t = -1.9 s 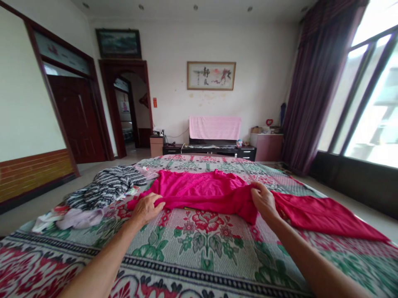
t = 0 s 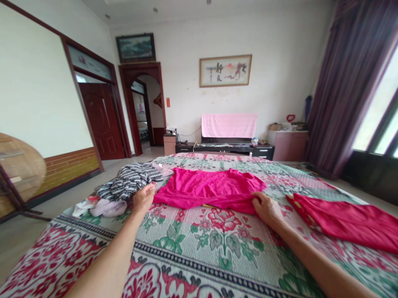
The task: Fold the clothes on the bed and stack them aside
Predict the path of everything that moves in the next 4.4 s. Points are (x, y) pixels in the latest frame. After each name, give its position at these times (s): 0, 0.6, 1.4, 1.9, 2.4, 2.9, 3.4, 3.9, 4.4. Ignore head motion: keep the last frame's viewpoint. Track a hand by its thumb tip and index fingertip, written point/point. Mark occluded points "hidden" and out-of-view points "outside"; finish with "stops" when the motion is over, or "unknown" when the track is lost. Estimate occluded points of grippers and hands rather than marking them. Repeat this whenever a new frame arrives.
magenta T-shirt: (210, 189) (211, 189) (209, 189) (207, 199) (209, 201) (211, 200) (210, 199) (204, 199) (210, 200)
left hand: (153, 189)/(154, 186) (159, 193)/(160, 192) (133, 192)/(136, 191) (137, 204)/(137, 204) (139, 205)/(140, 206) (142, 203)/(142, 204) (143, 202)/(143, 203) (142, 205)/(142, 207) (140, 205)/(139, 206)

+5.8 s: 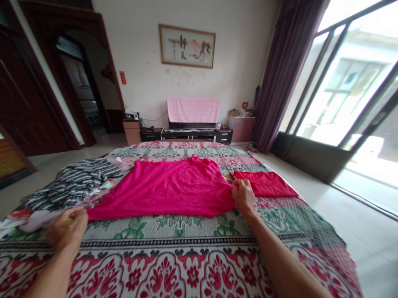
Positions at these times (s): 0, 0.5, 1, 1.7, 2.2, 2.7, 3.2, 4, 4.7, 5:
left hand: (80, 213)/(80, 210) (81, 211)/(82, 211) (141, 197)/(146, 192) (207, 204)/(207, 196) (207, 204)/(207, 197) (207, 204)/(208, 196) (207, 204)/(208, 196) (198, 192)/(201, 189) (199, 192)/(201, 191) (194, 189)/(197, 193)
right hand: (236, 185)/(233, 183) (218, 195)/(216, 198) (217, 195)/(212, 194) (219, 189)/(213, 186) (214, 191)/(212, 190) (219, 184)/(216, 185) (219, 186)/(217, 192) (204, 186)/(202, 190) (203, 189)/(200, 192) (202, 190)/(198, 194)

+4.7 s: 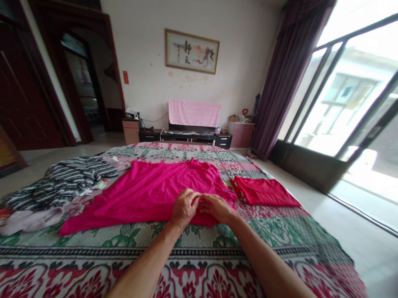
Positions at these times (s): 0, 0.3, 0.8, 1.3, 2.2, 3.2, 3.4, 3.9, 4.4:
left hand: (199, 197)/(201, 196) (193, 194)/(196, 198) (182, 187)/(182, 196) (34, 181)/(79, 161) (105, 222)/(113, 214) unknown
right hand: (203, 194)/(200, 197) (202, 195)/(198, 199) (209, 192)/(204, 195) (207, 193)/(204, 200) (204, 198)/(202, 199) (210, 204)/(212, 209) (211, 199)/(212, 205) (210, 198)/(209, 202) (215, 204)/(211, 203)

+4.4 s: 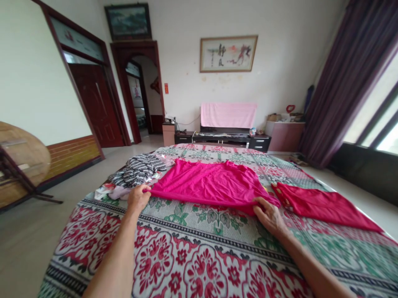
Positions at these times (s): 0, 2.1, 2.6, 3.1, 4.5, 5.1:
magenta T-shirt: (207, 183) (210, 157) (214, 150) (210, 171) (207, 182) (207, 183)
right hand: (256, 206)/(251, 205) (268, 131)/(261, 135) (265, 153)/(260, 150) (258, 191)/(254, 192) unknown

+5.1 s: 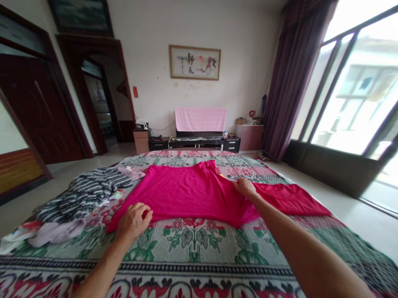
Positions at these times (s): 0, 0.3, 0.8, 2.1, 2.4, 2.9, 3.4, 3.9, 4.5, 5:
left hand: (150, 211)/(149, 212) (151, 211)/(149, 212) (151, 212)/(150, 212) (209, 220)/(211, 222) stops
right hand: (234, 182)/(237, 184) (243, 183)/(242, 185) (245, 184)/(244, 184) (264, 208)/(268, 216) (266, 203)/(267, 197) (258, 202)/(257, 194) (266, 200)/(263, 191) (270, 198)/(265, 198) (257, 198)/(256, 198) (252, 189)/(249, 186)

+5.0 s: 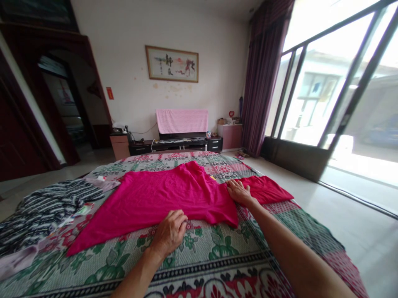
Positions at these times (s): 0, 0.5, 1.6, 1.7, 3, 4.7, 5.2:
left hand: (184, 222)/(189, 222) (184, 221)/(189, 222) (184, 222)/(188, 223) (185, 222)/(188, 223) (183, 221)/(187, 214) (182, 222)/(187, 222) (114, 216)/(116, 212)
right hand: (228, 186)/(226, 183) (259, 183)/(264, 182) (229, 184)/(228, 182) (226, 186)/(224, 182) (210, 208)/(216, 211) (237, 210)/(238, 212) (198, 219)/(197, 220)

